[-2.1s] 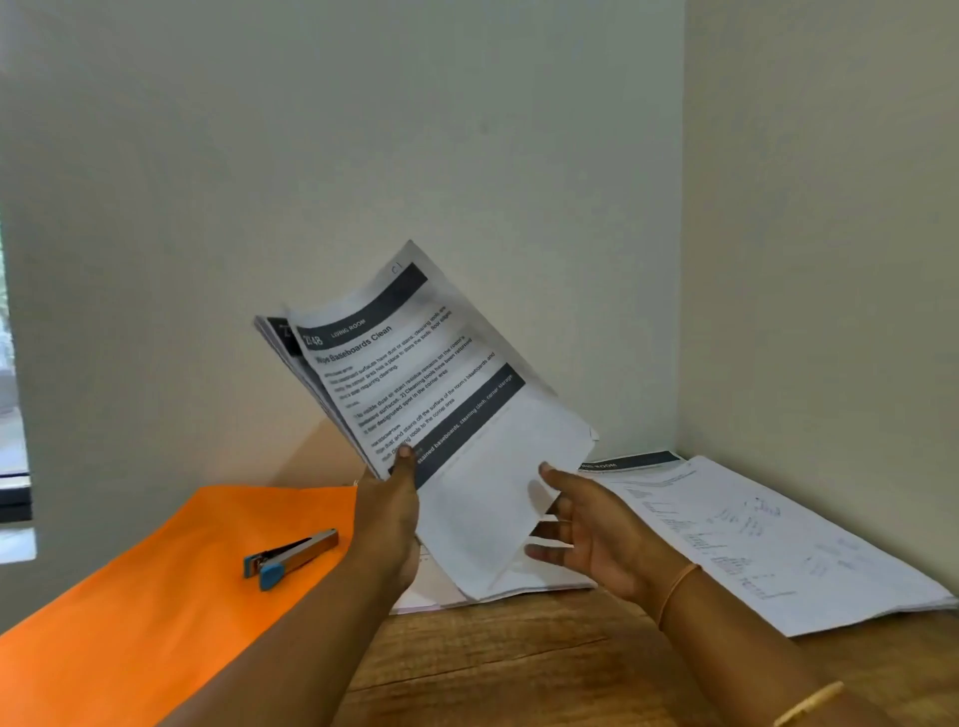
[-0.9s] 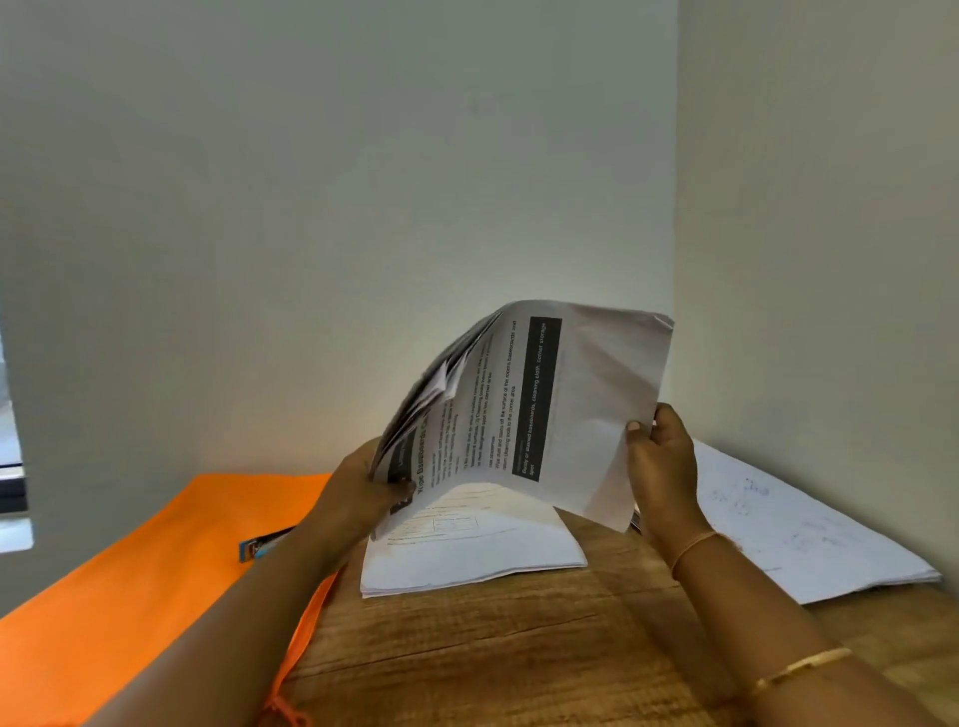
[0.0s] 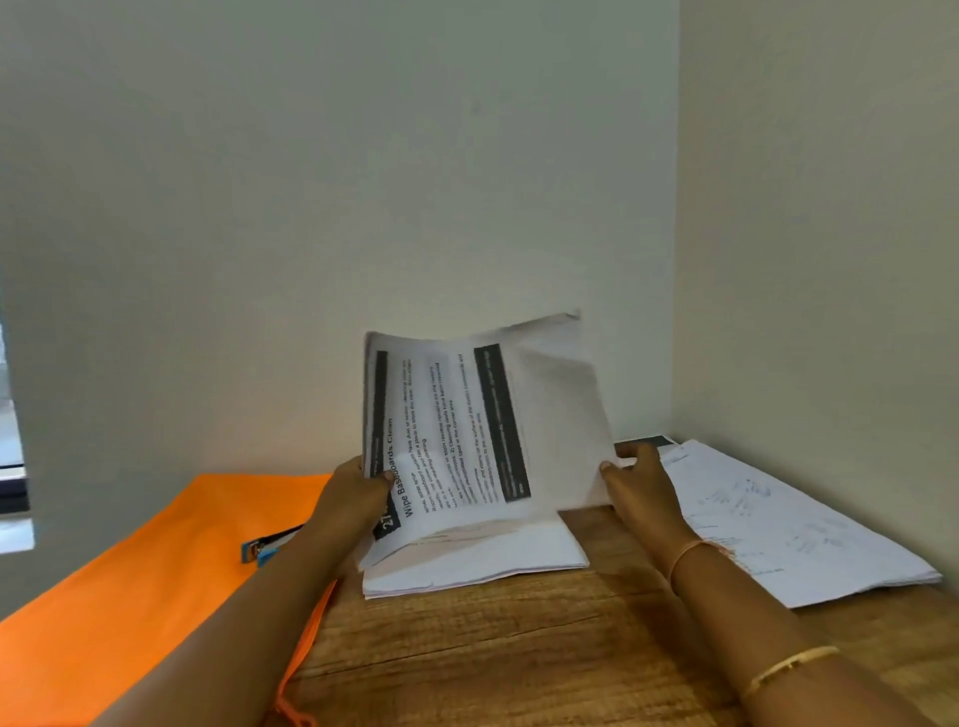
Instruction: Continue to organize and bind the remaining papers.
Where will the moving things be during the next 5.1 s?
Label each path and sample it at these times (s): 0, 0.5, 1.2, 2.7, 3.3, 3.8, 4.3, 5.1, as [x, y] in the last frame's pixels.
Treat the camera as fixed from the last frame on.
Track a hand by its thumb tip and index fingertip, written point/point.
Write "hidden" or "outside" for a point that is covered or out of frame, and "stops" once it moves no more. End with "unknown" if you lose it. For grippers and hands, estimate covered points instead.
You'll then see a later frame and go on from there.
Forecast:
printed paper set with black bands: [479, 427] [488, 432] [496, 442] [497, 399] [434, 376] [467, 417] [495, 395] [494, 443]
left hand: [392, 474]/[402, 468] [460, 487]/[464, 468] [407, 523]/[425, 482] [421, 455]/[422, 440] [402, 440]/[403, 425] [384, 440]/[364, 418] [395, 502]/[393, 459] [392, 467]/[387, 467]
right hand: [603, 460]/[613, 444] [511, 468]/[493, 472] [563, 476]/[547, 464] [566, 455]/[559, 436] [555, 425]/[523, 427] [573, 452]/[559, 450] [618, 428]/[598, 428] [604, 447]/[595, 438]

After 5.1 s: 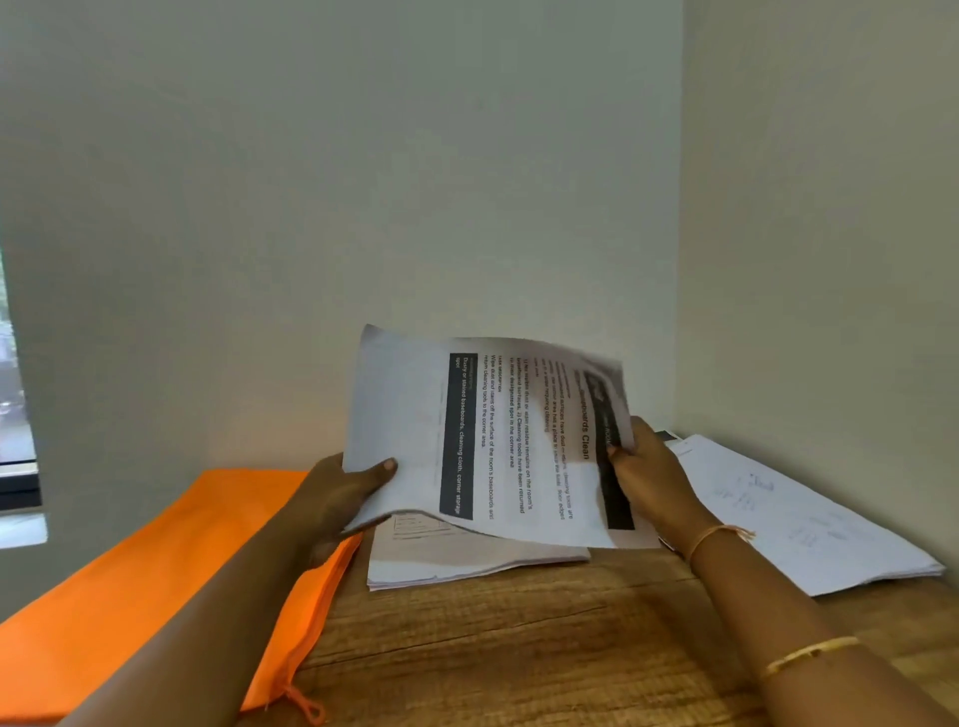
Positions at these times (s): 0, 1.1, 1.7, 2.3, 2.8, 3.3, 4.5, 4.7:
printed paper set with black bands: [498, 438] [523, 433] [521, 408] [483, 422] [477, 434] [434, 392] [497, 406] [497, 414]
left hand: [397, 461]/[392, 461] [422, 502]/[413, 477] [451, 509]/[444, 462] [422, 454]/[415, 433] [420, 444]/[418, 428] [397, 439]/[394, 432] [394, 481]/[378, 463] [398, 501]/[382, 480]
right hand: [608, 441]/[599, 433] [579, 451]/[572, 428] [598, 437]/[587, 416] [589, 443]/[571, 418] [569, 437]/[565, 416] [500, 469]/[490, 472] [626, 432]/[613, 417] [623, 440]/[612, 426]

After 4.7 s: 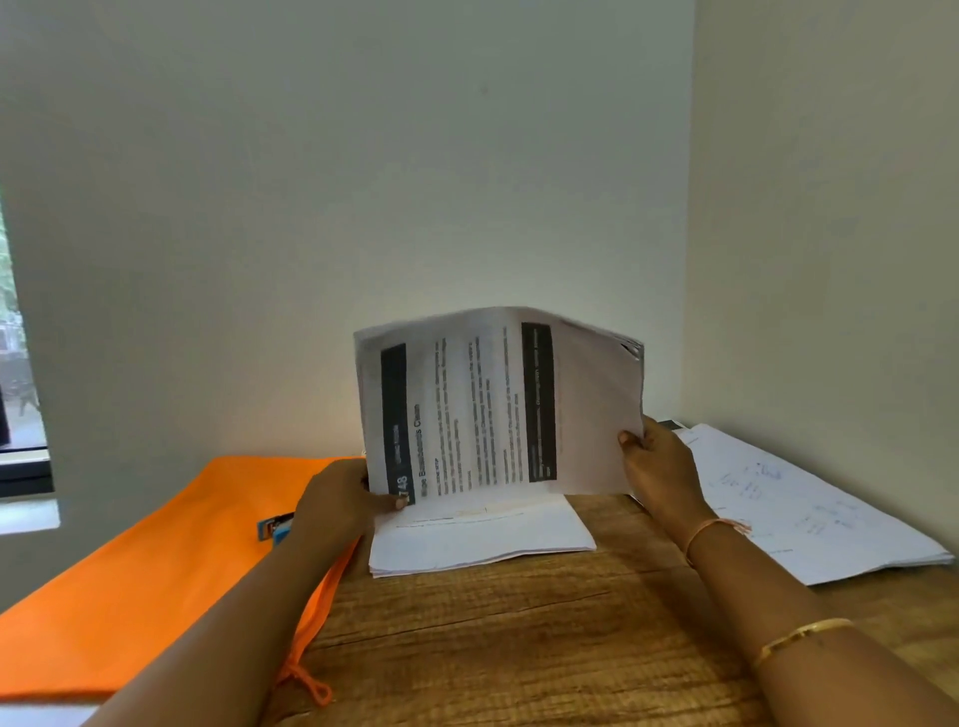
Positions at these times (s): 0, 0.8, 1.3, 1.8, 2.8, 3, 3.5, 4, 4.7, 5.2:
printed paper set with black bands: [502, 402] [505, 411] [463, 437] [475, 471] [474, 474] [473, 474] [482, 441] [430, 473] [303, 454] [141, 443]
left hand: [404, 488]/[388, 467] [388, 466]/[393, 465] [365, 481]/[364, 480] [394, 480]/[395, 477] [388, 504]/[396, 491] [389, 514]/[394, 505] [376, 465]/[385, 462] [322, 475]/[336, 462] [224, 439]/[221, 428] [101, 423]/[63, 428]
right hand: [628, 428]/[617, 414] [632, 441]/[622, 430] [609, 468]/[611, 458] [573, 470]/[568, 451] [521, 496]/[516, 487] [518, 488]/[516, 474] [519, 479]/[516, 400] [464, 523]/[468, 499] [393, 434]/[405, 411] [343, 494]/[341, 479]

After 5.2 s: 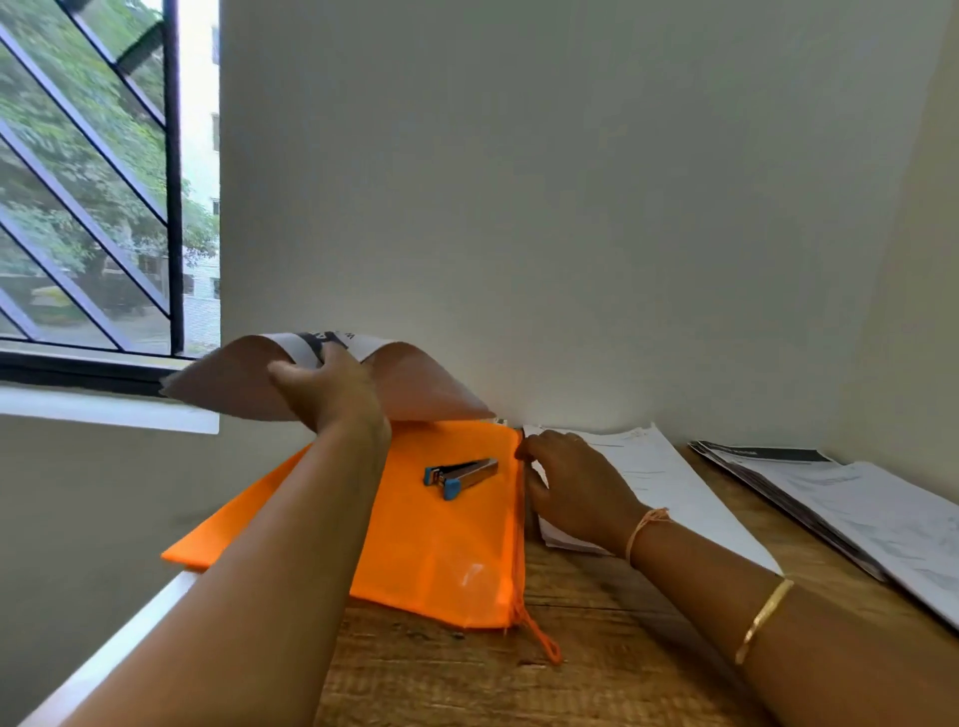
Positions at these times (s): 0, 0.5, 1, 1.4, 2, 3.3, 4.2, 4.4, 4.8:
printed paper set with black bands: [352, 372] [345, 387] [344, 398] [421, 346] [448, 360] [586, 458] [611, 451] stops
blue and metal stapler: [462, 477] [446, 478] [499, 413] [533, 412] [574, 420] [649, 453] [630, 492] [625, 492] [615, 491]
left hand: [326, 347]/[294, 345] [351, 368]/[328, 361] [379, 375]/[355, 367] [454, 347]/[452, 336] [521, 371]/[528, 341] [550, 468]/[545, 455] [560, 452]/[547, 451] stops
right hand: [519, 458]/[510, 443] [450, 489]/[439, 456] [494, 406]/[486, 402] [531, 399]/[513, 409] [558, 397]/[546, 405] [622, 432]/[607, 456] [601, 460]/[586, 490] [594, 462]/[576, 490] [586, 460]/[568, 495]

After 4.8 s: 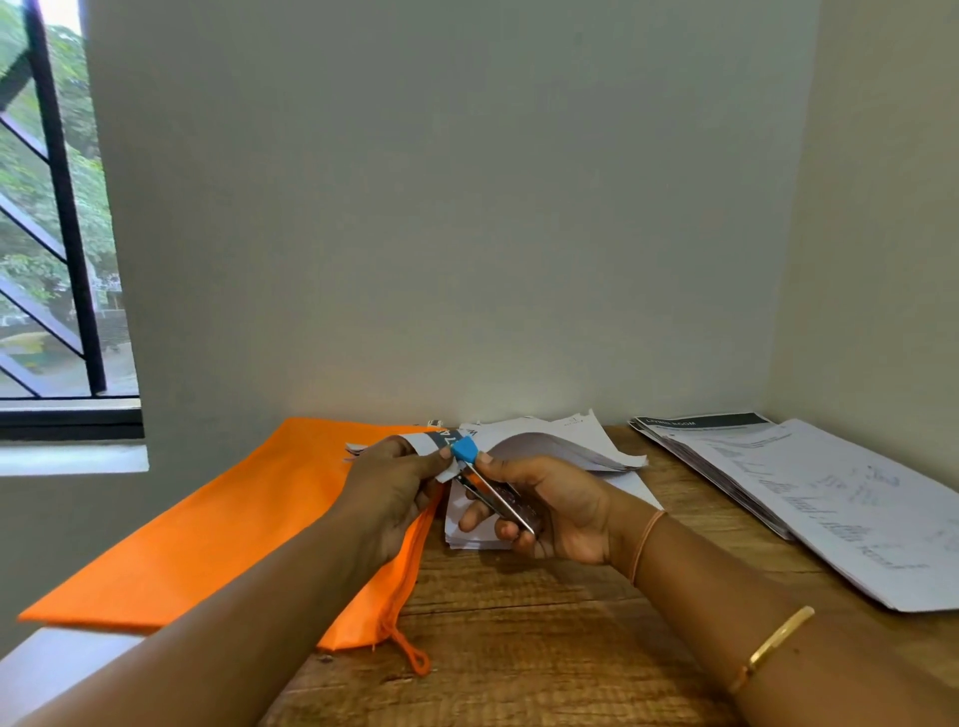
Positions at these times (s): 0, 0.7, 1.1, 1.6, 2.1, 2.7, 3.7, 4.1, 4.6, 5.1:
printed paper set with black bands: [502, 445] [503, 448] [505, 447] [511, 447] [510, 447] [516, 448] [476, 469] [462, 445] [470, 476] [487, 459]
blue and metal stapler: [493, 487] [489, 486] [490, 484] [494, 490] [491, 499] [498, 483] [661, 484] [670, 503] hidden hidden
left hand: [451, 450]/[448, 447] [458, 454]/[449, 449] [459, 452]/[461, 448] [476, 432]/[481, 453] [470, 436]/[473, 450] [461, 422]/[471, 452] [419, 471]/[406, 456] [386, 458]/[357, 423] [357, 444]/[343, 413] [395, 424]/[384, 426]
right hand: [476, 458]/[460, 495] [471, 457]/[464, 495] [473, 452]/[470, 489] [468, 454]/[473, 488] [467, 454]/[465, 501] [475, 450]/[476, 493] [637, 464]/[660, 456] [650, 474]/[665, 460] [571, 414]/[571, 425] [579, 439]/[572, 444]

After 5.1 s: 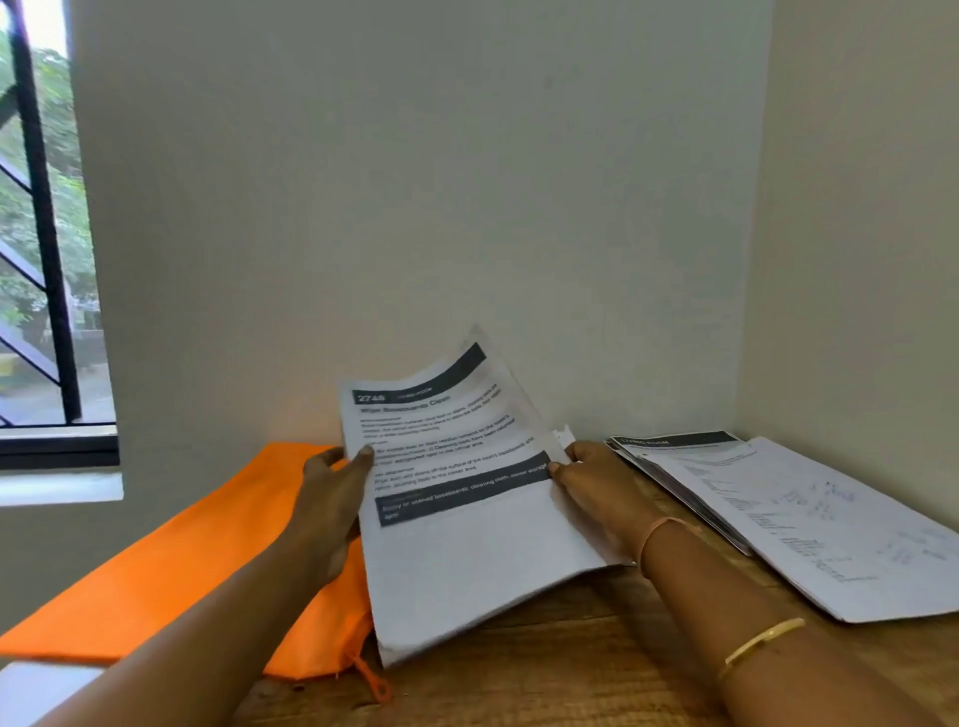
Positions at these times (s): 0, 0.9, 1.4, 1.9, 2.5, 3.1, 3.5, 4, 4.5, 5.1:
printed paper set with black bands: [462, 483] [525, 492] [565, 500] stops
blue and metal stapler: hidden hidden [668, 544] [668, 544] [668, 544] [668, 544] [668, 544] [668, 544] [660, 540] [714, 483]
paper set with handwritten notes: [817, 522] [817, 522] [817, 522] [817, 522] [819, 516] [787, 521] [770, 522] [683, 463] [581, 380] [498, 393]
left hand: [373, 450]/[362, 451] [475, 558]/[455, 510] [494, 549]/[460, 534] [489, 551]/[451, 532] [700, 507]/[708, 503] [639, 469]/[654, 489] [677, 446]/[707, 484] [663, 494]/[653, 461] [575, 429]/[564, 403] [451, 452]/[434, 408]
right hand: [551, 462]/[545, 467] [589, 484]/[586, 470] [626, 487]/[626, 485] [715, 501]/[747, 484] [755, 537]/[752, 511] [709, 465]/[699, 463] [685, 451]/[688, 470] [788, 410]/[790, 388] [642, 506]/[659, 485] [704, 495]/[718, 473]

